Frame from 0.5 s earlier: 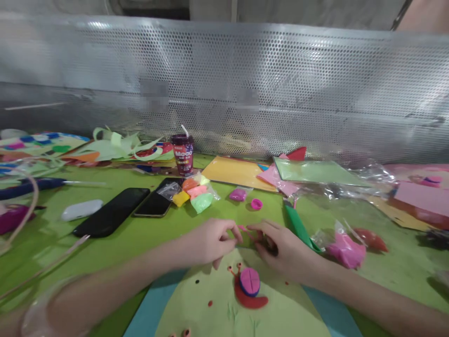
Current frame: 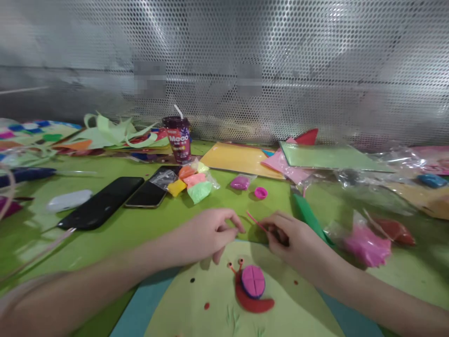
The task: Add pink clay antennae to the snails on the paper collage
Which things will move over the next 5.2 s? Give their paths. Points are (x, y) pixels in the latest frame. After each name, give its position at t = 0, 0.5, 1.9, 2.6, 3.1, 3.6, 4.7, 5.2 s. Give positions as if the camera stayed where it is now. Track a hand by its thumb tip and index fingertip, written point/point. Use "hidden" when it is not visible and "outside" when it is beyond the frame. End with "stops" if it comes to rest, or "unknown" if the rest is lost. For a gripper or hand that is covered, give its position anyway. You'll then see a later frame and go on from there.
pink plastic clay tool: (258, 225) (267, 209) (293, 225) (303, 234) (309, 238) (300, 236) (245, 216) (245, 216)
green utility knife: (308, 214) (308, 214) (308, 214) (308, 214) (308, 214) (308, 214) (309, 238) (289, 244)
left hand: (238, 232)/(242, 234) (238, 232)/(240, 234) (244, 240)/(247, 246) (247, 245)/(246, 252) unknown
right hand: (270, 233)/(259, 229) (275, 217)/(262, 207) (280, 214)/(287, 245) (278, 213)/(298, 249) (279, 213)/(296, 256) (274, 223)/(273, 236) (315, 244)/(279, 232) (302, 240)/(275, 237)

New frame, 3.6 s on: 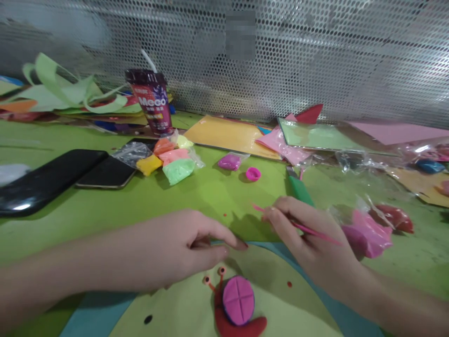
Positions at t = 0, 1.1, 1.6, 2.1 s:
pink plastic clay tool: (297, 226) (233, 200) stops
green utility knife: (300, 191) (307, 227) (281, 233) (279, 245)
right hand: (269, 211)/(266, 227) (316, 236)/(273, 222) (302, 233)/(268, 227) (304, 256)/(258, 241)

